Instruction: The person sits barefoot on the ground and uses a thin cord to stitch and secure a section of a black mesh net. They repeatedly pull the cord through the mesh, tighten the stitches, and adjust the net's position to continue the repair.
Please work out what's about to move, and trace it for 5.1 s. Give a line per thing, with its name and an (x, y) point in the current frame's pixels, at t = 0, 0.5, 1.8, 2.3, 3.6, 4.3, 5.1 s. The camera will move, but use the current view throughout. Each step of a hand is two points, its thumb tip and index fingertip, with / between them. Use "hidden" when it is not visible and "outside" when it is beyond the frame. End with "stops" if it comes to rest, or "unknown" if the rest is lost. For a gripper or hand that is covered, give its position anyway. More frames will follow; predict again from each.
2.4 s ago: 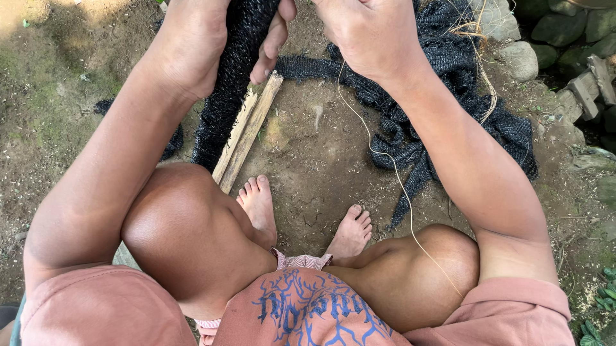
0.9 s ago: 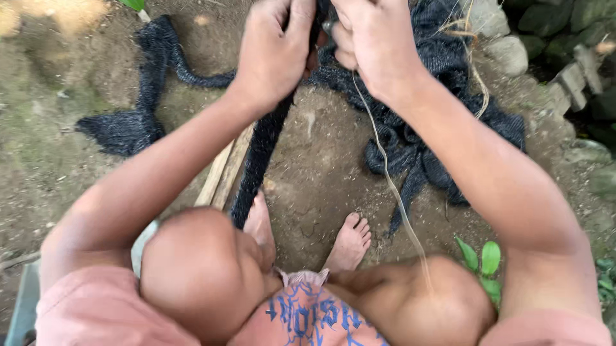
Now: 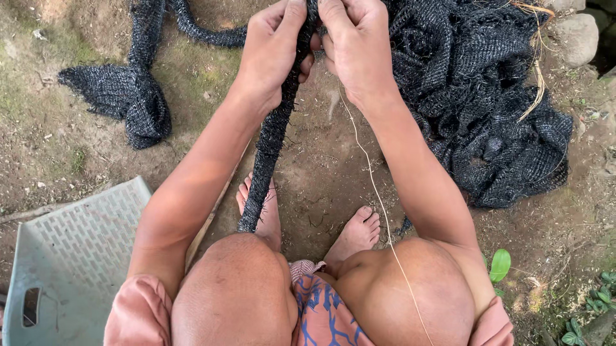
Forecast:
stick wrapped in black mesh: (283, 101) (277, 100) (269, 99) (267, 90) (253, 95) (255, 141) (253, 105)
thin tan cord: (374, 185) (365, 189) (360, 202) (364, 198) (327, 181) (336, 178) (325, 161)
left hand: outside/(315, 24) (282, 2)/(299, 46) (270, 1)/(291, 44) outside/(300, 48) outside/(254, 27) (285, 26)/(285, 29) (260, 0)/(279, 35)
right hand: outside/(325, 28) (307, 11)/(313, 43) (318, 4)/(333, 44) outside/(332, 31) outside/(325, 39) (292, 1)/(300, 29) outside/(304, 30)

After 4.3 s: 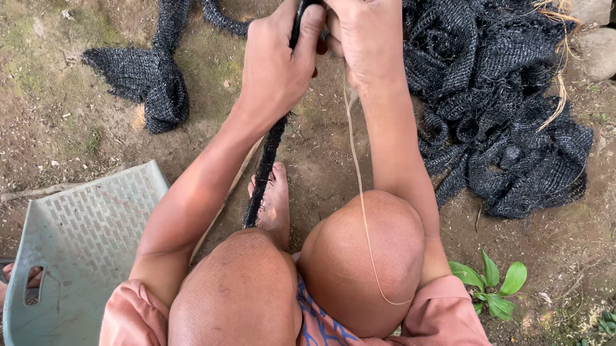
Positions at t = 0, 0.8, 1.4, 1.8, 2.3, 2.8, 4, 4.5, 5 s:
stick wrapped in black mesh: (278, 125) (281, 86) (291, 82) (271, 131) (286, 103) (289, 96) (292, 109) (314, 72) (349, 13)
thin tan cord: (357, 168) (348, 149) (368, 169) (374, 163) (380, 157) (381, 158) (385, 146) hidden hidden
left hand: (321, 6)/(319, 12) outside/(313, 17) outside/(332, 11) (331, 15)/outside outside/(330, 10) outside/(327, 8) outside/(339, 11) unknown
right hand: outside/(334, 12) outside/(338, 13) outside/(351, 19) outside/(344, 12) outside/(327, 3) outside/(337, 8) outside/(347, 17) unknown

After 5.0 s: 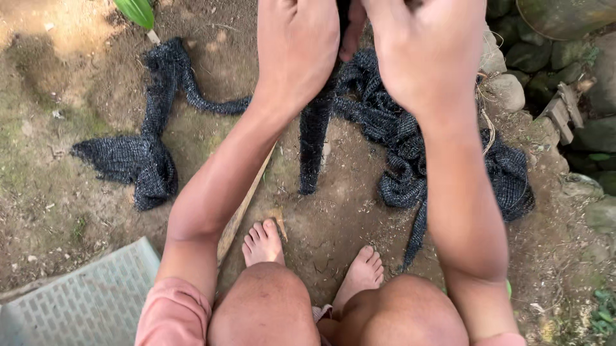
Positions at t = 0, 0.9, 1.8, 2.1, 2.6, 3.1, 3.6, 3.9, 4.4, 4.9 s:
stick wrapped in black mesh: (320, 101) (333, 77) (334, 80) (348, 70) (367, 74) (341, 92) (325, 147) (327, 118) (337, 113) (339, 106)
thin tan cord: hidden (405, 148) (338, 28) (359, 24) (354, 43) (349, 62) hidden hidden hidden (372, 167)
left hand: outside/(344, 17) outside/(353, 12) (307, 20)/(317, 40) (320, 24)/(330, 46) (342, 32)/(349, 56) (313, 43)/(357, 44) (355, 47)/(350, 60) (347, 26)/(353, 58) (351, 46)/(368, 64) (328, 40)/(342, 65)
right hand: outside/(383, 22) (386, 5)/(393, 63) (343, 32)/(368, 79) (374, 24)/(403, 83) (391, 47)/(391, 94) (369, 65)/(383, 112) (339, 66)/(349, 90) (347, 68)/(373, 110) (361, 87)/(386, 122) (373, 93)/(382, 85)

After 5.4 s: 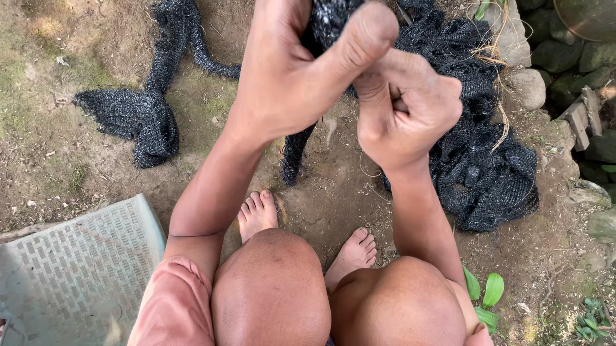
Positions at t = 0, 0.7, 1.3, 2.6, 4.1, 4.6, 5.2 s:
stick wrapped in black mesh: (329, 29) (294, 155) (322, 89) (304, 120) (322, 65) (290, 132) (307, 88)
thin tan cord: (364, 168) (364, 193) (365, 195) (367, 189) (364, 193) stops
left hand: (380, 32)/(357, 18) (321, 23)/(338, 22) (326, 6)/(349, 26) (333, 6)/(332, 23) outside/(337, 23) (363, 5)/(364, 45) outside/(338, 13)
right hand: (362, 57)/(369, 48) (329, 73)/(338, 80) (336, 60)/(343, 69) (327, 75)/(346, 86) (329, 89)/(344, 102) (313, 100)/(331, 105) (316, 86)/(332, 100)

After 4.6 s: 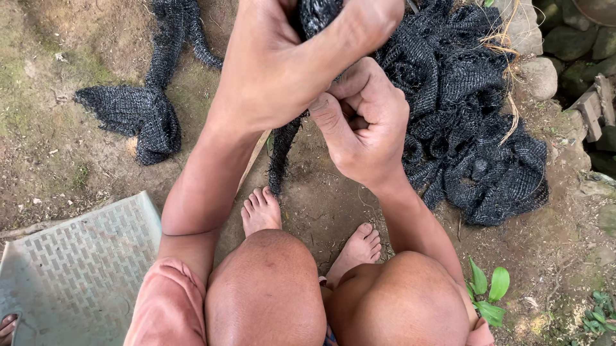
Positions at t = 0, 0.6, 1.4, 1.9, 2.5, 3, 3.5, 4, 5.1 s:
stick wrapped in black mesh: (287, 133) (304, 86) (305, 77) (284, 135) (282, 95) (293, 61) (304, 77) (316, 84) (332, 88)
thin tan cord: (364, 197) (364, 193) (337, 208) (337, 205) (308, 97) (334, 152) (337, 154) (347, 155) (337, 149)
left hand: outside/(366, 38) outside/(336, 4) outside/(330, 7) outside/(323, 8) outside/(307, 16) outside/(326, 17) outside/(288, 42) outside/(276, 44) outside/(344, 37)
right hand: (313, 96)/(332, 101) (316, 81)/(333, 96) (319, 89)/(334, 103) (308, 101)/(327, 109) (323, 96)/(341, 102) (317, 83)/(332, 93) (330, 94)/(345, 104) (348, 99)/(361, 109) (332, 112)/(364, 125)

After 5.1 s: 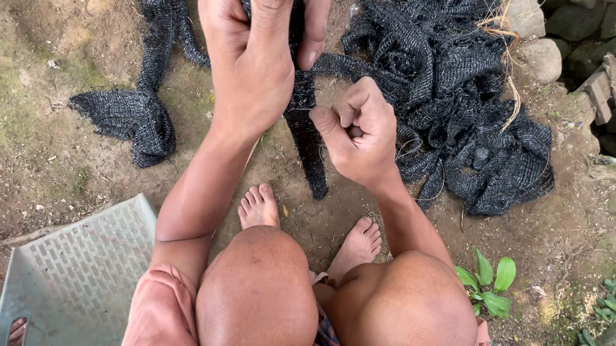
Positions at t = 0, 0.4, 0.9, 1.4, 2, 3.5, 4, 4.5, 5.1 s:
stick wrapped in black mesh: (301, 82) (302, 85) (298, 87) (290, 75) (308, 85) (310, 79) (310, 76) (308, 75) (265, 69)
thin tan cord: (322, 144) (327, 148) (324, 150) (313, 177) (340, 210) (329, 202) stops
left hand: outside/(312, 28) outside/(321, 33) outside/(321, 45) (273, 5)/(333, 47) (302, 3)/(331, 54) (275, 15)/(328, 46) (273, 8)/(330, 32) (273, 13)/(326, 33) outside/(279, 67)
right hand: (315, 106)/(348, 118) (321, 112)/(352, 119) (335, 112)/(365, 130) (312, 139)/(297, 123) (318, 124)/(323, 109) (300, 108)/(314, 81) (321, 112)/(326, 92) (316, 118)/(323, 92) (304, 138)/(299, 101)

